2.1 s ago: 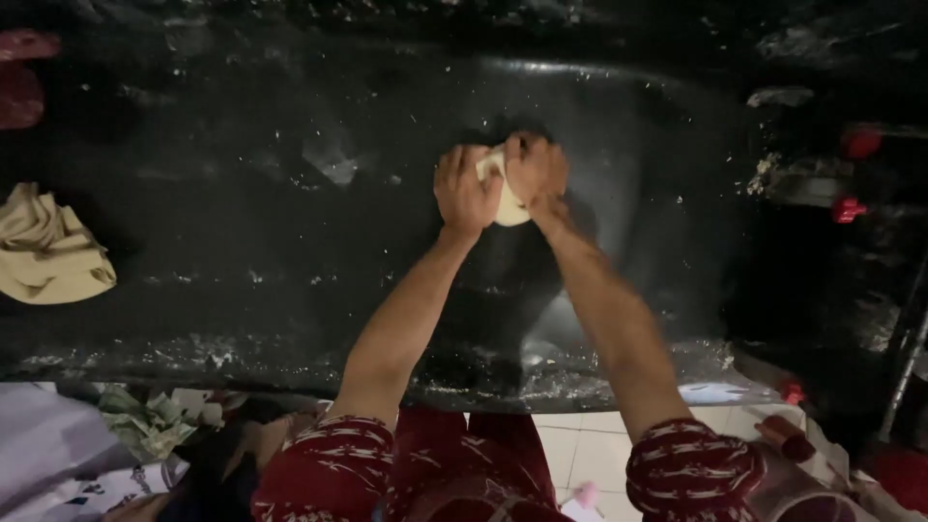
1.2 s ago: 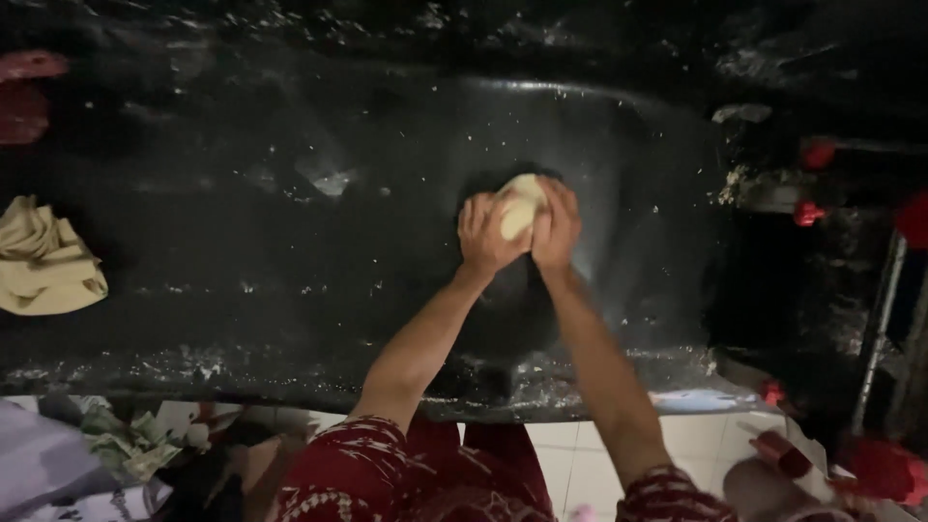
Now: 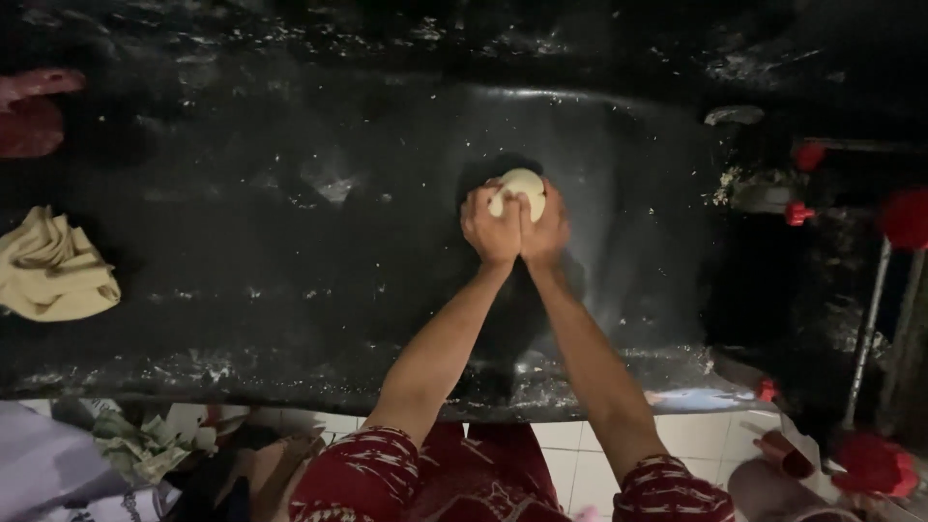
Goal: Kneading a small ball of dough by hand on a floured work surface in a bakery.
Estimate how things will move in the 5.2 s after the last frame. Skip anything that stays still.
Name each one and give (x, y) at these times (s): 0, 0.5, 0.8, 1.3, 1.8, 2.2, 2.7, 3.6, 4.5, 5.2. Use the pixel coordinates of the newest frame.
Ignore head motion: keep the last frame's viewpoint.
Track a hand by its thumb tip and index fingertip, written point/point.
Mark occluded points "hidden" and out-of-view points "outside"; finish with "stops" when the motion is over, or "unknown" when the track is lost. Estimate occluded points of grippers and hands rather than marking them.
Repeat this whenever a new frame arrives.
small pale dough ball: (518, 199) (508, 176) (485, 236) (476, 221) (480, 240) (464, 266) (463, 241) (473, 248) (465, 267) (470, 220)
left hand: (508, 193)/(501, 190) (476, 160)/(480, 150) (491, 200)/(477, 189) (453, 188)/(458, 189) (465, 221)/(458, 214) (470, 237)/(454, 225) (446, 192)/(444, 206) (471, 213)/(455, 206) (450, 234)/(430, 228) (435, 207)/(444, 201)
right hand: (519, 194)/(546, 176) (505, 157)/(532, 148) (478, 262)/(484, 235) (480, 181)/(483, 179) (487, 218)/(493, 238) (478, 256)/(467, 227) (468, 195)/(469, 205) (478, 213)/(485, 200) (482, 283)/(475, 286) (479, 189)/(492, 194)

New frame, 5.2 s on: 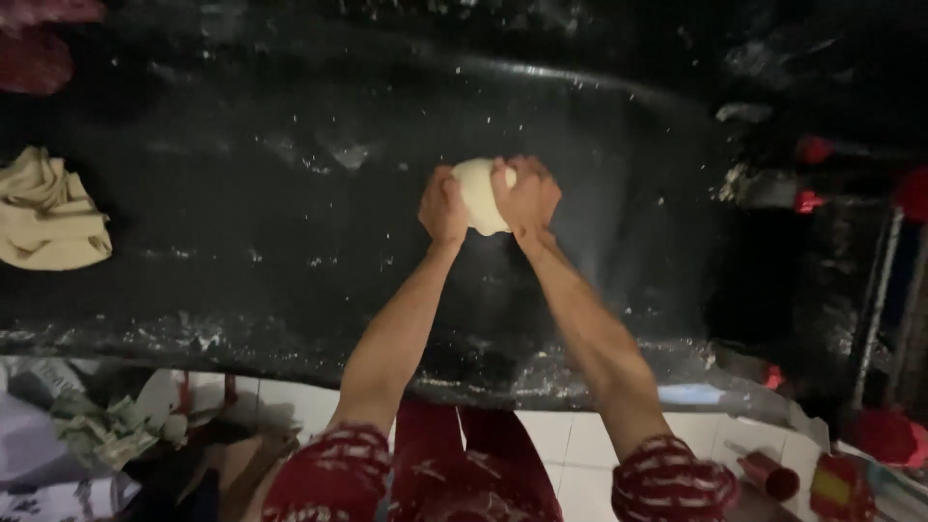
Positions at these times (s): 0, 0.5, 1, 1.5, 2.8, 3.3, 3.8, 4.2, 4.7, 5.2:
small pale dough ball: (483, 196) (478, 237) (478, 217) (482, 229) (496, 213) (499, 186) (488, 217) (484, 206) (484, 181) (499, 204)
left hand: (448, 180)/(456, 177) (476, 204)/(468, 195) (448, 179)/(456, 178) (475, 204)/(460, 187) (490, 201)/(490, 181) (483, 149)/(478, 160) (460, 184)/(463, 179) (461, 187)/(468, 177) (467, 171)/(451, 156) (467, 182)/(472, 178)
right hand: (496, 162)/(506, 170) (482, 216)/(486, 198) (486, 173)/(489, 173) (491, 229)/(510, 208) (517, 200)/(519, 185) (520, 142)/(516, 149) (481, 203)/(474, 197) (492, 194)/(496, 174) (469, 135)/(491, 146) (523, 190)/(516, 170)

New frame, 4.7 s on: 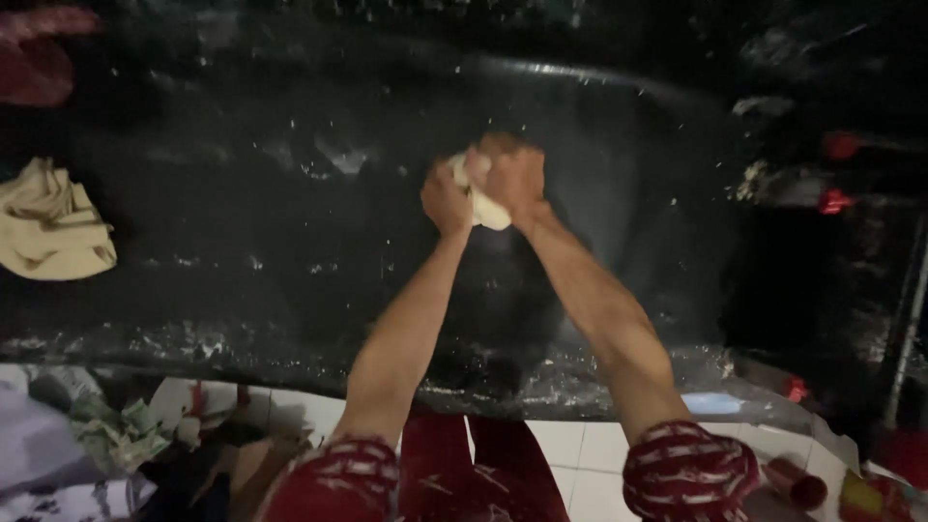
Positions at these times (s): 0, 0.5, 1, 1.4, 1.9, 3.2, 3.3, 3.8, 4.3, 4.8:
small pale dough ball: (480, 191) (494, 216) (499, 192) (479, 195) (500, 210) (495, 217) (499, 210) (485, 200) (480, 234) (486, 221)
left hand: (464, 181)/(447, 166) (462, 193)/(468, 189) (470, 162)/(471, 169) (461, 161)/(472, 168) (479, 186)/(478, 182) (471, 200)/(475, 201) (476, 193)/(474, 194) (475, 151)/(472, 158) (472, 211)/(472, 192) (471, 178)/(464, 199)
right hand: (462, 145)/(486, 156) (516, 202)/(509, 182) (508, 151)/(509, 156) (481, 191)/(484, 177) (511, 194)/(519, 180) (509, 185)/(516, 176) (516, 172)/(518, 166) (498, 174)/(498, 176) (482, 218)/(486, 195) (491, 171)/(495, 180)

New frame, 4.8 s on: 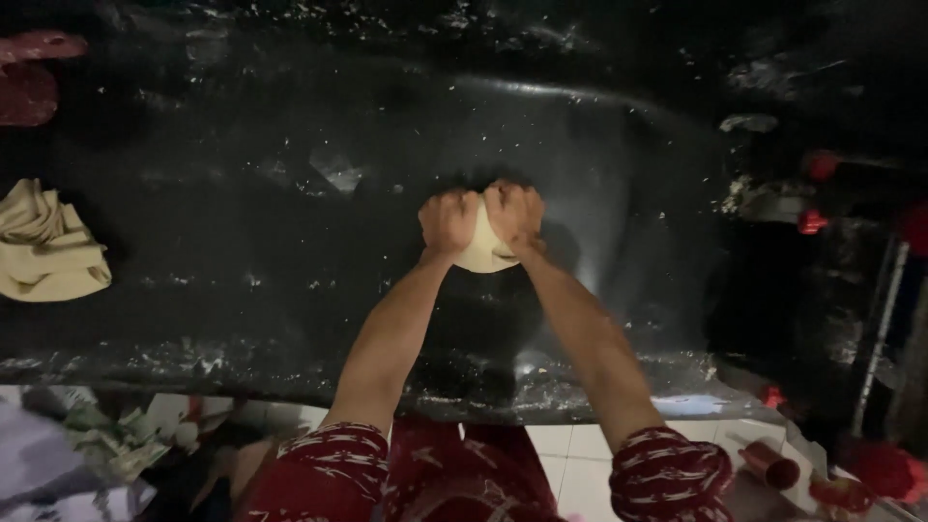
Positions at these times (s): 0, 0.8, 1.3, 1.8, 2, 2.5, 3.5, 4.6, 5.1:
small pale dough ball: (484, 235) (479, 271) (469, 266) (474, 274) (483, 276) (471, 260) (476, 278) (469, 241) (473, 266)
left hand: (469, 193)/(462, 213) (460, 261)/(455, 241) (453, 211)/(454, 224) (449, 241)/(451, 228) (456, 260)/(447, 244) (455, 233)/(455, 229) (465, 224)/(459, 226) (439, 203)/(448, 199) (463, 243)/(449, 225)
right hand: (489, 186)/(493, 193) (475, 272)/(493, 243) (471, 217)/(475, 216) (459, 275)/(473, 277) (468, 302)/(469, 271) (462, 232)/(461, 220) (439, 300)/(467, 246) (468, 214)/(479, 209) (498, 243)/(498, 236)

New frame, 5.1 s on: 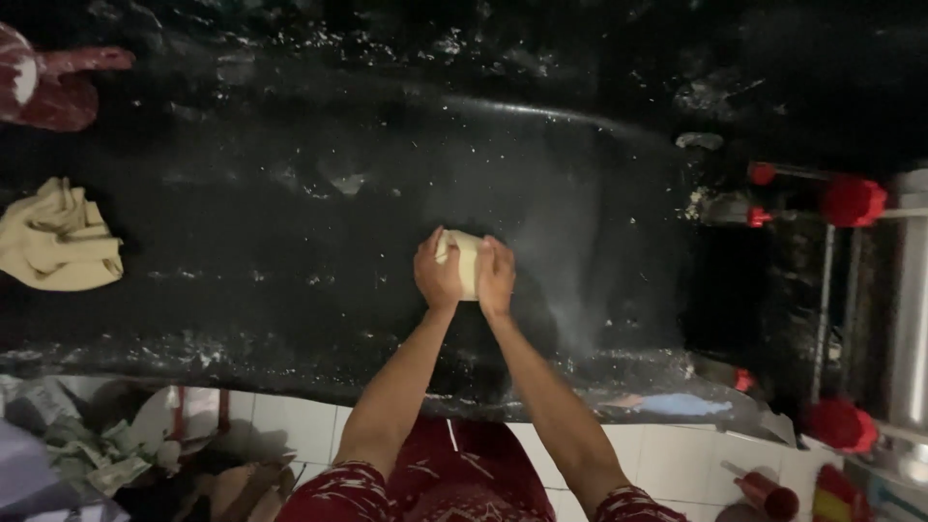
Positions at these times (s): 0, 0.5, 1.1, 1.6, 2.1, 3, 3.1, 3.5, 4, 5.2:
small pale dough ball: (464, 265) (472, 236) (460, 269) (452, 247) (437, 218) (457, 234) (456, 231) (459, 236) (430, 272) (434, 261)
left hand: (455, 245)/(442, 229) (454, 198)/(449, 213) (459, 261)/(435, 245) (438, 215)/(433, 230) (404, 200)/(410, 210) (453, 204)/(448, 203) (450, 198)/(442, 209) (427, 208)/(426, 218) (438, 238)/(436, 236) (404, 232)/(407, 242)
right hand: (487, 240)/(487, 238) (485, 196)/(492, 207) (438, 308)/(445, 298) (463, 224)/(473, 217) (445, 192)/(447, 188) (456, 213)/(479, 187) (461, 202)/(471, 188) (440, 210)/(445, 205) (389, 281)/(382, 279) (453, 225)/(452, 234)

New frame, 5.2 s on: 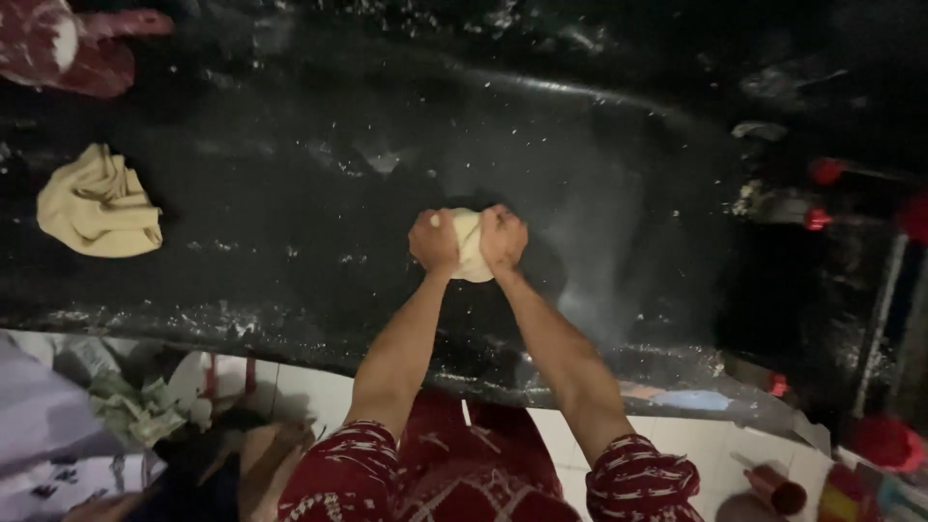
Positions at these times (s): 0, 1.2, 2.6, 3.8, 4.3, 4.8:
small pale dough ball: (468, 244) (536, 213) (499, 285) (500, 277) (500, 269) (522, 267)
left hand: (440, 212)/(441, 222) (521, 179)/(519, 187) (487, 265)/(470, 252) (488, 263)/(483, 254) (476, 237)/(478, 247) (517, 230)/(505, 223)
right hand: (491, 209)/(489, 217) (554, 189)/(557, 192) (495, 291)/(500, 304) (509, 267)/(514, 258) (508, 240)/(512, 242) (540, 244)/(548, 234)

